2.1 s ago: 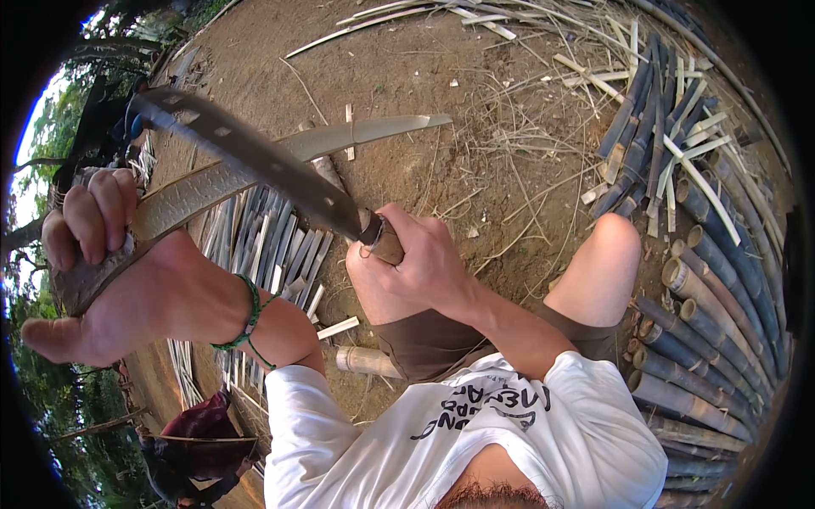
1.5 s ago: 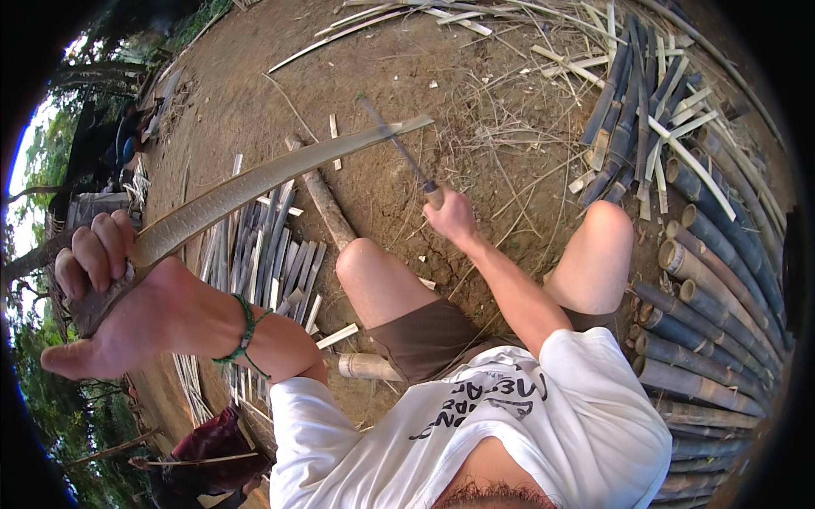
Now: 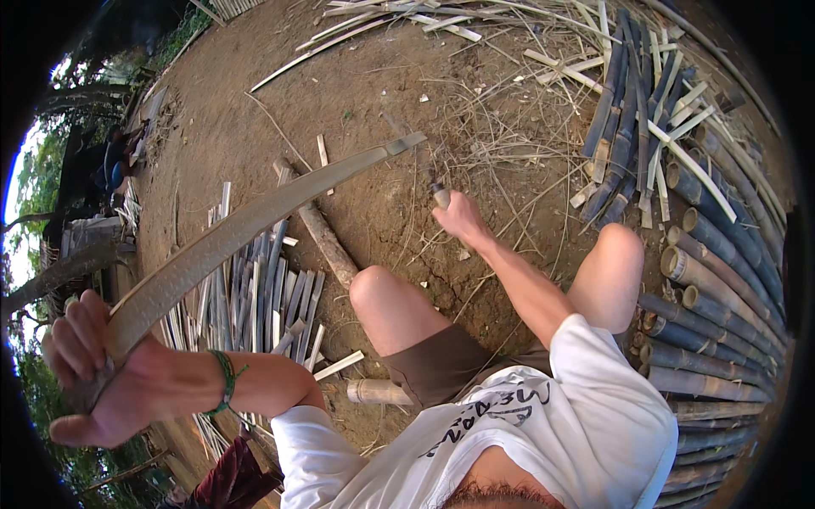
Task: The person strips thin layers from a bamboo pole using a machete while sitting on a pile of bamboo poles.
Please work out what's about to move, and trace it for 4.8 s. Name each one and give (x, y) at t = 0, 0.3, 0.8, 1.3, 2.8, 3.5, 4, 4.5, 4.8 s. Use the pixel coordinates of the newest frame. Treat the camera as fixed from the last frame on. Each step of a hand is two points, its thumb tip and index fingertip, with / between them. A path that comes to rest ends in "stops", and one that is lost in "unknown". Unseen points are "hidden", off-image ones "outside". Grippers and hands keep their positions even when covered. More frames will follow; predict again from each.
long split bamboo strip: (261, 213) (266, 199) (249, 203) (258, 182) (223, 186) (231, 240) (218, 208) (245, 167) (231, 157)
machete with wooden handle: (420, 163) (399, 163) (374, 177) (456, 141) (362, 176) (410, 166) (327, 180) (253, 197) (316, 171)
left hand: (58, 421)/(76, 375) (43, 377)/(62, 352) (52, 357)/(64, 346) (48, 324)/(64, 313) (31, 297)/(44, 297) (78, 393)/(91, 349) unknown
right hand: (440, 208)/(444, 209) (429, 208)/(436, 210) (426, 203)/(431, 205) (471, 174)/(477, 171) (406, 204)/(409, 202) (399, 203)/(404, 207) (360, 271)/(372, 259) (346, 269)/(355, 247) (371, 251)/(382, 241)

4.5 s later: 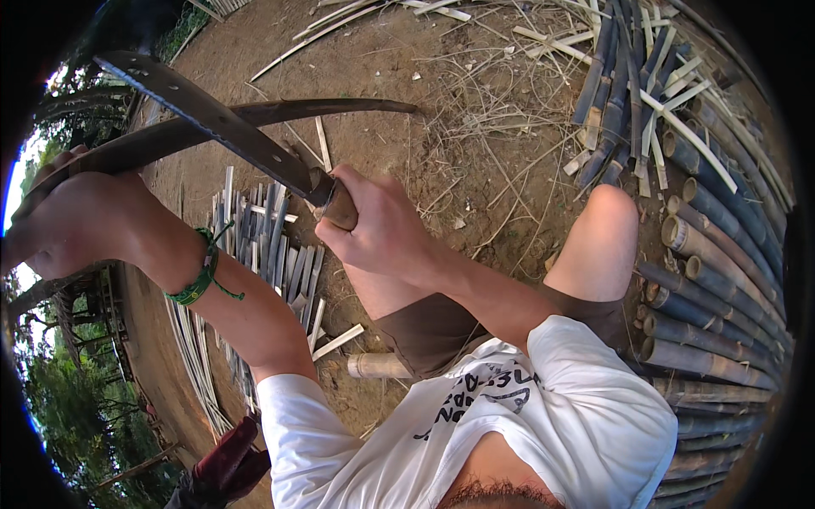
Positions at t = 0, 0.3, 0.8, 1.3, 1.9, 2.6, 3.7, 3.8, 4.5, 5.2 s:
long split bamboo strip: (242, 116) (231, 114) (221, 123) (225, 129) (251, 121) (220, 145) (226, 131) (226, 133) (225, 162) (226, 131)
machete with wooden handle: (248, 143) (307, 122) (283, 126) (367, 118) (454, 124) (447, 151) (471, 165) (468, 165) (351, 131) (289, 139)
left hand: (24, 233)/(51, 176) (26, 224)/(44, 171) (33, 242)/(55, 188) (27, 259)/(41, 208) (34, 261)/(59, 199) (48, 301)/(74, 213) (36, 283)/(61, 203) (38, 288)/(63, 201) (50, 337)/(73, 246) (46, 331)/(59, 233)
right hand: (331, 209)/(341, 188) (358, 195)/(369, 187) (357, 179)/(370, 184) (395, 163)/(403, 165) (461, 150)/(468, 150) (432, 162)/(434, 167) (453, 204)/(457, 212) (451, 204)/(455, 212) (376, 212)/(389, 204) (344, 229)/(354, 208)

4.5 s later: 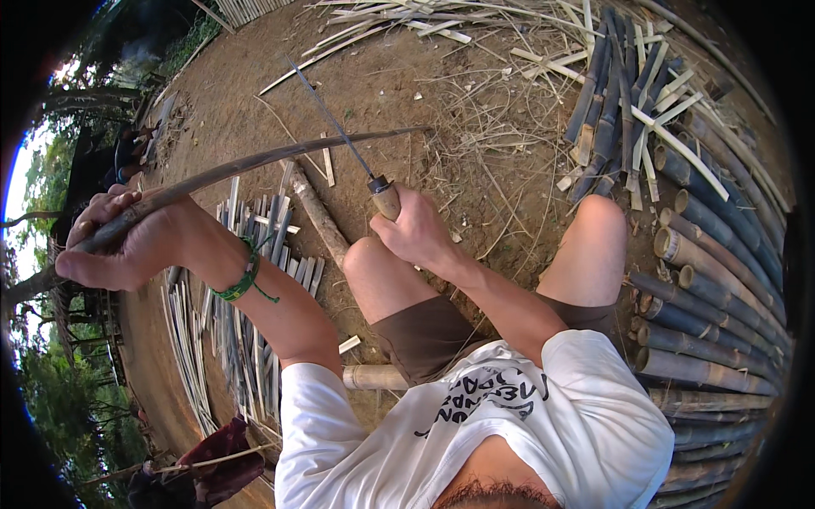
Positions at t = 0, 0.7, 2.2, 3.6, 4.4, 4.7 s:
long split bamboo strip: (242, 164) (242, 139) (286, 120) (266, 206) (270, 191) (273, 189)
machete with wooden handle: (352, 146) (296, 152) (460, 140) (384, 177) (424, 175) (425, 164)
left hand: (64, 297)/(97, 222) (60, 294)/(83, 211) (50, 209)/(79, 190) (82, 356)/(81, 279) (77, 347)/(85, 261) (78, 346)/(87, 260)
right hand: (372, 221)/(384, 214) (343, 235)/(353, 216) (457, 170)/(463, 170) (409, 214)/(419, 212) (431, 202)/(436, 212) (431, 196)/(436, 207)

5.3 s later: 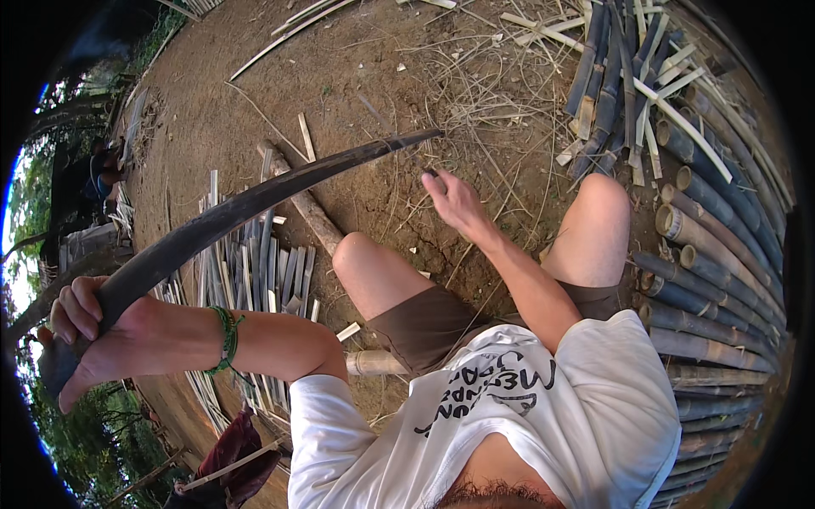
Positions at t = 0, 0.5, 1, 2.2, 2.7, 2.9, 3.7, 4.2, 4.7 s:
long split bamboo strip: (248, 204) (241, 211) (236, 220) (261, 87) (172, 233) (194, 233) (187, 212) (221, 238) (261, 223)
machete with wooden handle: (405, 145) (390, 164) (476, 178) (475, 245) (475, 245) (478, 199) (385, 158) (318, 188) (426, 156)
left hand: (79, 419)/(70, 345) (80, 415)/(71, 332) (89, 399)/(77, 330) (68, 232)/(73, 178) unknown
right hand: (426, 179)/(434, 192) (412, 198)/(419, 207) (469, 201)/(485, 204) (254, 73)/(250, 56) (351, 184)/(359, 154) (453, 232)/(475, 208) (409, 195)/(412, 207) (366, 245)/(399, 246) (424, 185)/(439, 212)

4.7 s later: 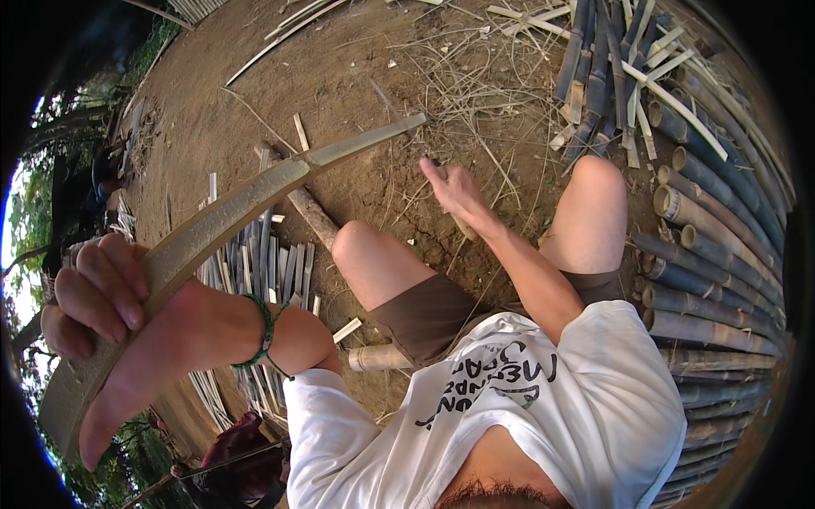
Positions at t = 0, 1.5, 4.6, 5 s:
long split bamboo strip: (248, 201) (229, 200) (218, 258) (217, 270)
machete with wooden handle: (414, 143) (352, 163) (395, 203) (372, 211)
left hand: (128, 470)/(93, 343) (85, 402)/(82, 320) (55, 427)/(64, 372) unknown
right hand: (414, 173)/(431, 199) (391, 189)/(415, 199) (409, 225)/(429, 241) (398, 233)/(418, 245)

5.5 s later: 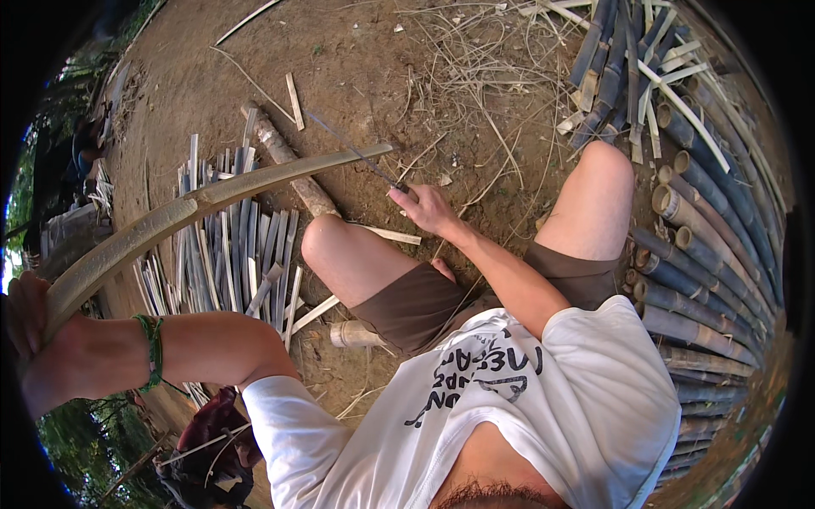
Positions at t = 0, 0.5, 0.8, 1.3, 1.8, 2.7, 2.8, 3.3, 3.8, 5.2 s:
long split bamboo strip: (204, 194) (202, 174) (192, 182) (198, 170) (197, 169) (198, 173) (195, 173) (195, 154) (204, 128) (212, 126)
machete with wooden handle: (369, 163) (429, 159) (393, 166) (434, 161) (312, 153) (415, 160) (394, 158) (430, 161) (400, 141) (437, 135)
right hand: (393, 195)/(411, 209) (435, 174)/(449, 199) (407, 188)/(426, 204) (438, 172)/(453, 199) (348, 195)/(373, 209) (419, 177)/(433, 204) (403, 182)/(414, 205) (435, 169)/(444, 192) (410, 167)/(423, 190) (432, 151)/(437, 179)

